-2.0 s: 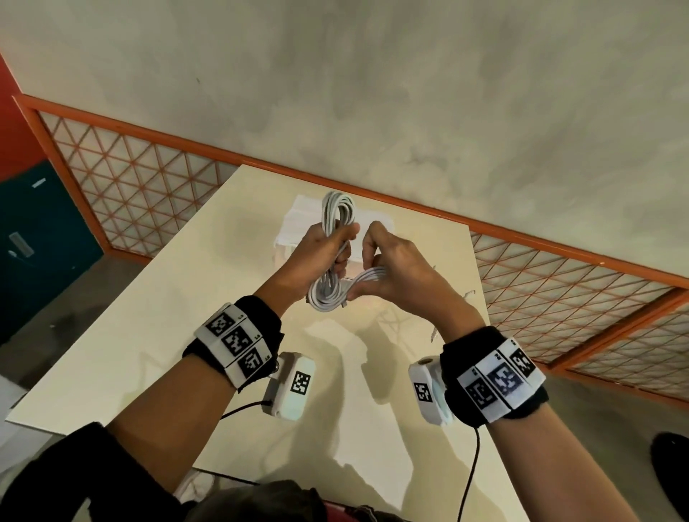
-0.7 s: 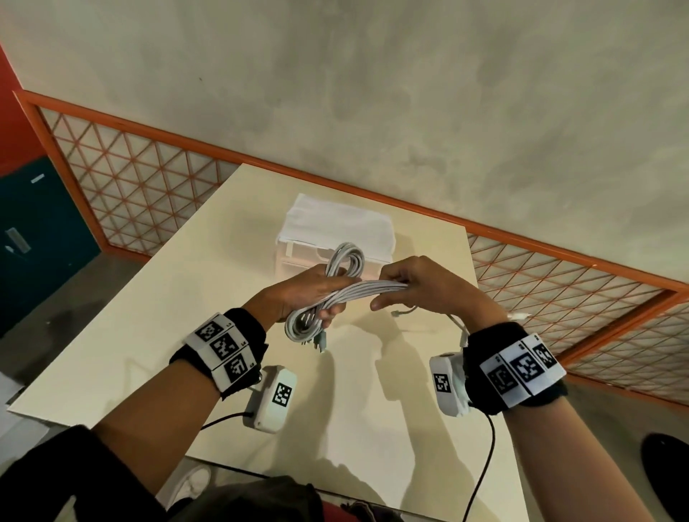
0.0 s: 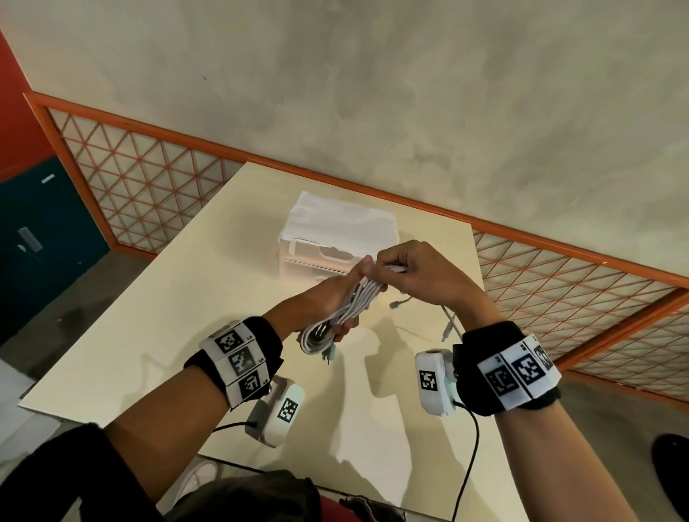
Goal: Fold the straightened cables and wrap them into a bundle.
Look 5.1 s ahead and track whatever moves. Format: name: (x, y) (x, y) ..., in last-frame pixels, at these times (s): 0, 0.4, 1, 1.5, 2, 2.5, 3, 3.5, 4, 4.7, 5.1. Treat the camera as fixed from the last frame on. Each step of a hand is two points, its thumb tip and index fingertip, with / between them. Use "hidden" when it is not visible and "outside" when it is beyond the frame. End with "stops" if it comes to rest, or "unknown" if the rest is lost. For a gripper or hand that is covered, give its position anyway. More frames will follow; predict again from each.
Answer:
bundle of white cables: (342, 309) (351, 316) (349, 320) (331, 292) (331, 300) (336, 305) (328, 290) (334, 281) (335, 279) (335, 283) (337, 276)
left hand: (371, 256)/(365, 308) (351, 249)/(374, 324) (376, 305)/(371, 328) (344, 277)/(346, 297) (351, 290)/(343, 309) (353, 293)/(344, 312) (338, 275)/(338, 296) (341, 261)/(343, 285) (346, 254)/(352, 279) (343, 260)/(354, 269) (342, 251)/(354, 259)
right hand: (365, 266)/(378, 287) (359, 266)/(366, 279) (367, 249)/(392, 268) (387, 289)/(381, 281) (389, 287)/(376, 286) (372, 300)/(368, 298) (372, 295)/(365, 308) (373, 271)/(363, 285) (348, 269)/(341, 291) (346, 278)/(341, 290) (349, 279)/(344, 266)

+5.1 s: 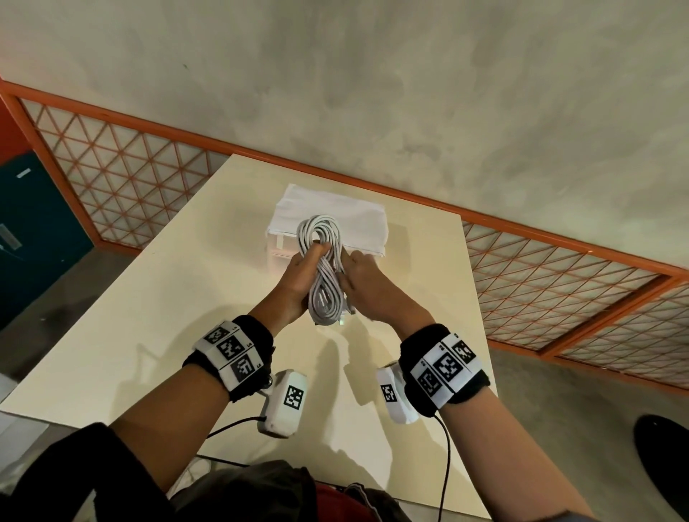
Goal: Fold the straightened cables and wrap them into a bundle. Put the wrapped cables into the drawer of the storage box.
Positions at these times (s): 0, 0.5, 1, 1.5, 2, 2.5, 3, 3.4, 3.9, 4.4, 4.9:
bundle of white cables: (325, 270) (335, 272) (334, 269) (350, 276) (332, 288) (341, 301) (346, 300) (342, 307) (350, 311) (363, 322) (339, 286)
clear plastic drawer: (320, 269) (320, 269) (320, 269) (320, 269) (320, 269) (320, 269) (320, 269) (320, 269) (320, 269) (321, 269) (309, 286)
left hand: (330, 245)/(343, 253) (342, 247)/(355, 255) (347, 243)/(359, 246) (355, 250)/(367, 255) (320, 214)/(319, 240) (336, 207)/(330, 247) (340, 226)/(328, 250) (334, 227)/(331, 255) (315, 253)/(333, 273) (320, 262)/(328, 274) (315, 294)/(318, 304)
right hand: (337, 273)/(332, 260) (346, 269)/(337, 280) (315, 289)/(324, 262) (336, 292)/(338, 285) (314, 310)/(325, 299) (323, 326)/(327, 323) (317, 312)/(342, 324) (321, 300)/(337, 329) (335, 302)/(340, 325) (353, 313)/(354, 338) (327, 290)/(336, 300)

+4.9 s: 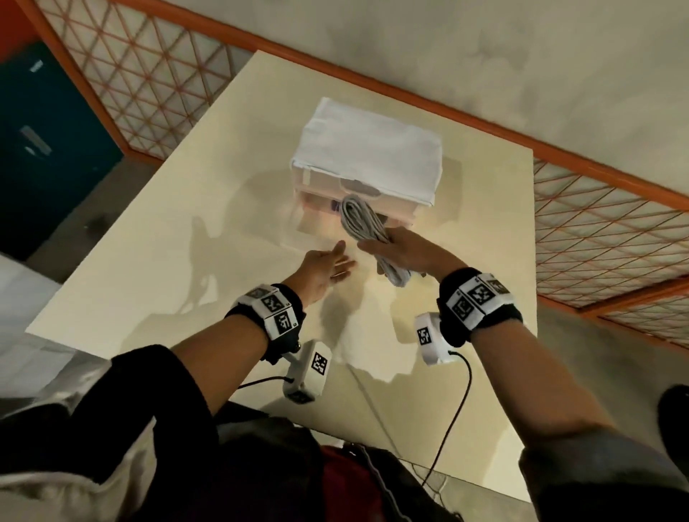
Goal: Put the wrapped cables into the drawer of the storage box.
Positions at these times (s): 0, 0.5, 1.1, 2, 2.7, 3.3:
bundle of white cables: (375, 239) (366, 233) (367, 232) (369, 233) (367, 233) (371, 223)
left hand: (345, 241)/(348, 253) (344, 252)/(347, 264) (341, 255)/(345, 266) (347, 256)/(354, 266) (347, 258)/(352, 267) (348, 238)/(352, 249)
right hand: (360, 243)/(369, 254) (346, 239)/(357, 233) (347, 233)/(356, 238) (343, 232)/(355, 240) (351, 227)/(385, 215) (370, 234)/(387, 228)

